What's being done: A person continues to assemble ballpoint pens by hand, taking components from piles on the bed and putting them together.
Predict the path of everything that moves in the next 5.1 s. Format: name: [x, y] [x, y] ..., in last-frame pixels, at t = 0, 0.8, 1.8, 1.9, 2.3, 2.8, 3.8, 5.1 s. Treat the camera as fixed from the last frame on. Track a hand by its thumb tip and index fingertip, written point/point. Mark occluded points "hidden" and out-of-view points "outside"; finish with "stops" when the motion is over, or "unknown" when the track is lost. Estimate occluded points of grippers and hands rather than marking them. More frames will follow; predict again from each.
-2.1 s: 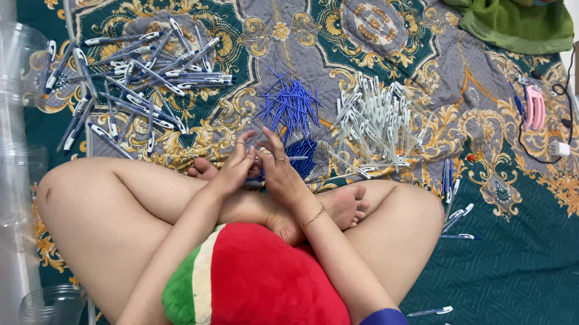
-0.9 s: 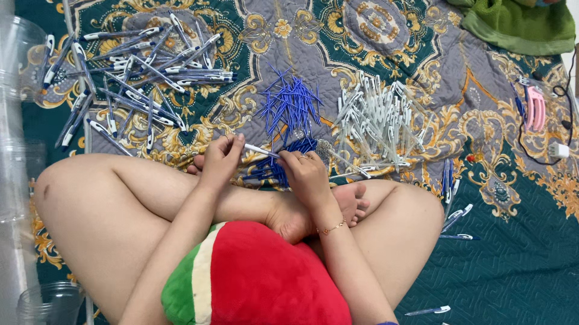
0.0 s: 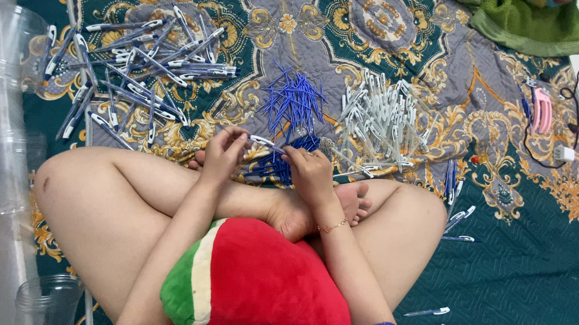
blue pen with white clip: [271, 145] [271, 150] [269, 150] [269, 150] [271, 148] [271, 150] [275, 153] [284, 162]
left hand: [245, 135]/[250, 135] [249, 137]/[250, 150] [248, 133]/[250, 140] [248, 132]/[251, 138] [246, 133]/[251, 134] [245, 131]/[245, 148] [254, 136]/[251, 155] [236, 136]/[237, 157]
right hand: [283, 154]/[284, 149] [281, 158]/[283, 152] [284, 156]/[281, 167] [287, 156]/[283, 172] [286, 156]/[279, 159] [286, 158]/[280, 152] [287, 157]/[284, 152] [301, 175]/[297, 165]

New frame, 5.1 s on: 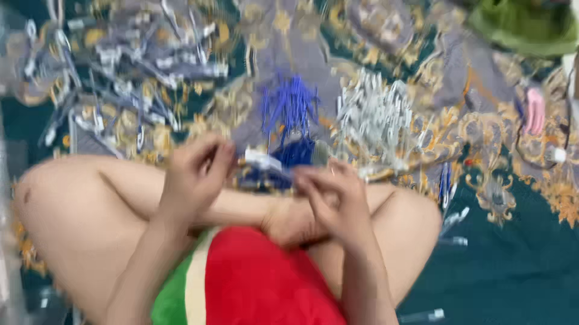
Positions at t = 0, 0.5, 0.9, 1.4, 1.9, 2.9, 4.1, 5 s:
blue pen with white clip: [280, 169] [303, 249] [302, 259] [301, 267] [292, 276] [290, 232] [198, 120] [198, 120]
left hand: [229, 142]/[231, 163] [231, 240]/[241, 241] [243, 266]/[244, 248] [250, 285]/[262, 233] [213, 283]/[226, 264] [188, 222]/[215, 238] [250, 175]/[250, 166] [260, 166]/[261, 159]
right hand: [297, 182]/[293, 171] [328, 263]/[320, 246] [325, 274]/[320, 265] [323, 275]/[318, 265] [320, 286]/[307, 265] [326, 252]/[314, 231] [289, 129]/[290, 129] [326, 141]/[329, 138]

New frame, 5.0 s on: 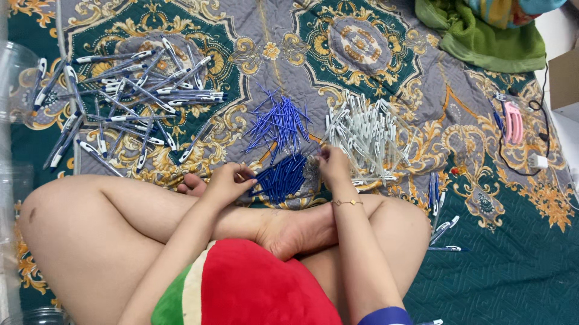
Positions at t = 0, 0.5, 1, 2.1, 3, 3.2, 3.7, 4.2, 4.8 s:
clear pen barrel with white clip: hidden hidden [332, 149] [272, 157] [284, 171] [284, 169] [281, 161] [238, 132] [241, 140]
dark blue pen end piece: [252, 177] [243, 164] [246, 164] [265, 176] [270, 182] [269, 180] [268, 174] [236, 154] [236, 155]
left hand: [253, 183]/[254, 177] [248, 166]/[248, 161] [251, 168]/[248, 164] [269, 183]/[269, 178] [267, 191]/[275, 188] [266, 186]/[273, 183] [266, 183]/[271, 178] [239, 156]/[241, 151] [232, 161]/[228, 149]
right hand: [315, 158]/[318, 155] [328, 161]/[329, 160] [327, 163]/[329, 163] [267, 172]/[266, 167] [304, 154]/[303, 158] [303, 156]/[302, 158] [301, 155]/[304, 153] [314, 155]/[312, 143] [314, 111]/[294, 118]

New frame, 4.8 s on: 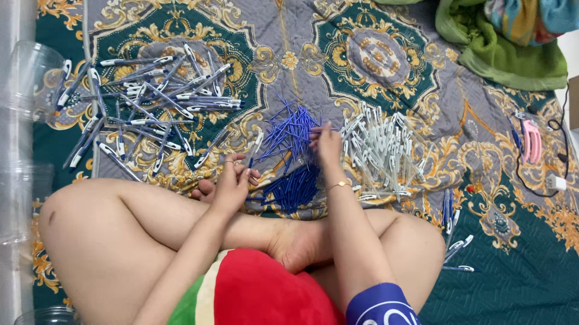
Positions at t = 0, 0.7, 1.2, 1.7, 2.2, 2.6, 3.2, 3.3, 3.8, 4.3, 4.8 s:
clear pen barrel with white clip: [256, 150] [264, 156] [265, 158] [265, 159] [266, 159] [278, 164] [288, 186] stops
dark blue pen end piece: [251, 164] [256, 169] [256, 170] [257, 171] [258, 171] [267, 175] [273, 191] [273, 190] [274, 191] [276, 190] [280, 192]
thin blue ink refill: hidden [318, 131] [318, 133] [312, 133] [295, 138] [315, 140] [329, 177] [326, 176] [320, 177] [310, 173] [294, 178]
left hand: [246, 170]/[243, 158] [253, 175]/[255, 166] [253, 177]/[255, 168] [254, 178]/[256, 170] [254, 178]/[257, 170] [263, 183]/[266, 171] [270, 196]/[276, 187] [269, 197]/[275, 187] [270, 196]/[276, 185] [276, 198]/[283, 187] [285, 200]/[286, 190]
right hand: [331, 123]/[310, 129] [307, 125]/[305, 130] [309, 125]/[306, 130] [302, 128]/[301, 132] [285, 139]/[282, 138] [308, 135]/[300, 142] [328, 169]/[317, 176] [326, 168]/[315, 176] [311, 173]/[308, 178] [310, 166]/[303, 171] [306, 170]/[294, 168]

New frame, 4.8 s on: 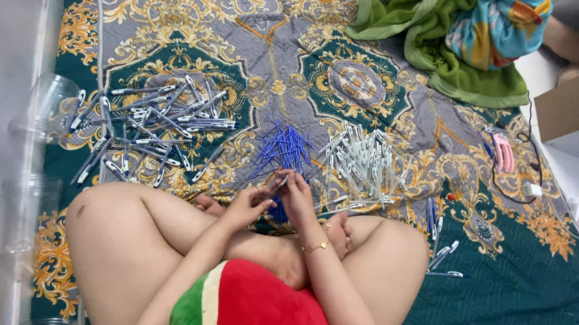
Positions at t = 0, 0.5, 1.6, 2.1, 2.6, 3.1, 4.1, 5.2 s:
clear pen barrel with white clip: [279, 186] [251, 182] [253, 184] [260, 181] [266, 182] [265, 184] [267, 189] [260, 190]
dark blue pen end piece: [271, 195] [229, 173] [234, 173] [242, 172] [251, 180] [251, 181] [253, 187] hidden
left hand: [275, 202]/[276, 194] [239, 175]/[237, 170] [238, 174]/[239, 164] [246, 175]/[248, 166] [250, 183]/[257, 177] [248, 182]/[255, 177] [248, 187]/[255, 183] [259, 182]/[263, 175]
right hand: [292, 172]/[282, 172] [272, 188]/[267, 187] [271, 194]/[271, 198] [279, 194]/[276, 189] [285, 191]/[280, 188] [282, 190]/[277, 190] [280, 192]/[275, 192] [246, 218]/[256, 173]

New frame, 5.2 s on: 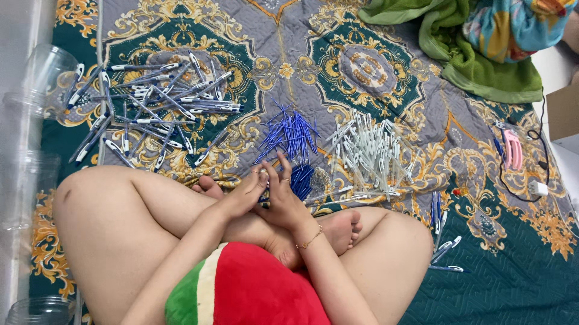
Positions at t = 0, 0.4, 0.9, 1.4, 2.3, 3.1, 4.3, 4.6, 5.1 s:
clear pen barrel with white clip: [266, 179] [270, 183] [262, 170] [264, 168] [263, 167] [264, 168] [183, 138] stops
left hand: [266, 170]/[270, 163] [266, 173]/[274, 167] [241, 157]/[247, 172] [244, 156]/[250, 172] [241, 158]/[243, 173] [242, 157]/[242, 176] [254, 174]/[253, 176] [259, 187]/[258, 185] [257, 193]/[257, 189]
right hand: [250, 207]/[263, 161] [264, 193]/[273, 159] [273, 177]/[274, 173] [278, 175]/[278, 170] [279, 174]/[278, 169] [280, 174]/[277, 168] [299, 157]/[308, 154] [312, 158]/[313, 158] [325, 171]/[328, 171]

